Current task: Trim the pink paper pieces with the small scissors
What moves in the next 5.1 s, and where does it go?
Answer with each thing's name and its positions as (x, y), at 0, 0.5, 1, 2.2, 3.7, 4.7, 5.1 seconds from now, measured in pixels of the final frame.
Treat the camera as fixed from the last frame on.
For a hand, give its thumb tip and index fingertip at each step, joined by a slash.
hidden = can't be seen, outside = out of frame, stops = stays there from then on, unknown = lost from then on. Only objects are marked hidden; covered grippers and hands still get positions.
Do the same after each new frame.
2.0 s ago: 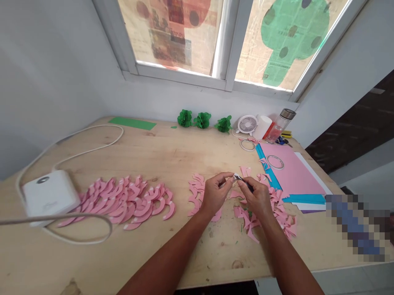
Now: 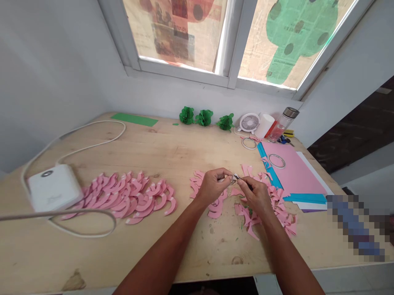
small black scissors: (241, 179) (241, 179) (241, 179) (243, 178) (266, 171) (234, 186) (234, 185)
thin roll of tape: (222, 179) (223, 179) (223, 179) (223, 179) (240, 184) stops
left hand: (233, 178)/(235, 179) (233, 178)/(235, 179) (233, 179)/(235, 179) (234, 179)/(235, 180) (252, 194)/(255, 176) (224, 182)/(229, 178) (224, 184)/(227, 182)
right hand: (239, 181)/(237, 186) (239, 182)/(236, 184) (239, 182)/(236, 185) (242, 180)/(240, 184) (262, 172)/(260, 176) (231, 188)/(232, 182) (231, 189)/(233, 184)

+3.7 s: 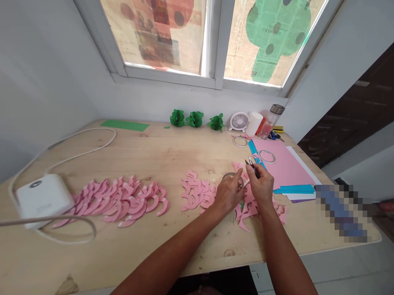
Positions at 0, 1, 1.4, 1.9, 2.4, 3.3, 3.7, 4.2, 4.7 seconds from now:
small black scissors: (252, 166) (223, 182) (223, 181) (223, 182) (222, 183) (222, 182) (221, 182) (227, 178) (252, 172)
left hand: (242, 189)/(244, 171) (213, 179)/(217, 175) (213, 181)/(216, 179) (214, 180)/(217, 179) (213, 180)/(215, 180) (213, 179)/(215, 181) (213, 179)/(215, 180) (211, 176)/(213, 176) (210, 175)/(210, 175)
right hand: (248, 167)/(248, 171) (220, 184)/(221, 178) (220, 185)/(223, 181) (220, 185)/(222, 182) (220, 186)/(223, 185) (219, 185)/(222, 184) (219, 185)/(222, 184) (225, 181)/(226, 179) (249, 176)/(252, 172)

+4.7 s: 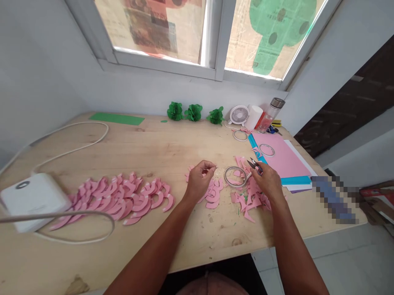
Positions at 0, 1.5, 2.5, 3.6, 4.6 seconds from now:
small black scissors: (255, 166) (260, 183) stops
small white piece of tape: (215, 167) (223, 174) (234, 170) (234, 170) (227, 170)
left hand: (216, 169)/(216, 170) (223, 175)/(222, 176) (210, 168)/(210, 160) (214, 190)/(222, 177) (210, 180)/(209, 162)
right hand: (252, 170)/(254, 166) (227, 176)/(225, 179) (234, 171)/(231, 168) (234, 171)/(232, 168) (230, 172)/(229, 168)

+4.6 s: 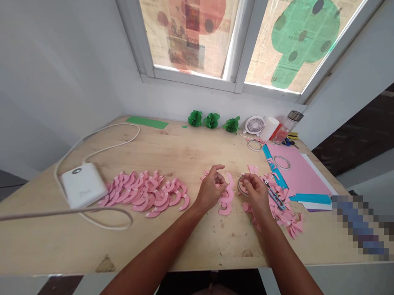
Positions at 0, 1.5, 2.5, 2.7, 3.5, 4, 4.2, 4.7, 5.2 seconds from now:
small white piece of tape: (242, 178) (227, 170) (222, 177) (222, 177) (221, 179) (222, 177) (223, 178) (228, 180) (231, 178)
left hand: (225, 185)/(225, 168) (220, 177)/(212, 166) (219, 180)/(216, 166) (220, 180)/(216, 166) (218, 178)/(216, 165) (220, 179)/(214, 165) (221, 180)/(216, 166) (223, 182)/(219, 168) (222, 184)/(221, 170)
right hand: (244, 179)/(243, 176) (225, 181)/(227, 172) (225, 181)/(222, 180) (226, 181)/(222, 181) (224, 182)/(221, 182) (226, 181)/(224, 179) (225, 181)/(224, 180) (228, 180)/(228, 182) (232, 177)/(232, 179)

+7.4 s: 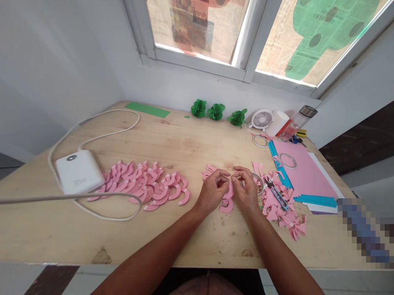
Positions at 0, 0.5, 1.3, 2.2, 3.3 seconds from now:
left hand: (228, 186)/(230, 177) (223, 177)/(219, 164) (225, 179)/(221, 165) (226, 181)/(224, 164) (224, 179)/(219, 163)

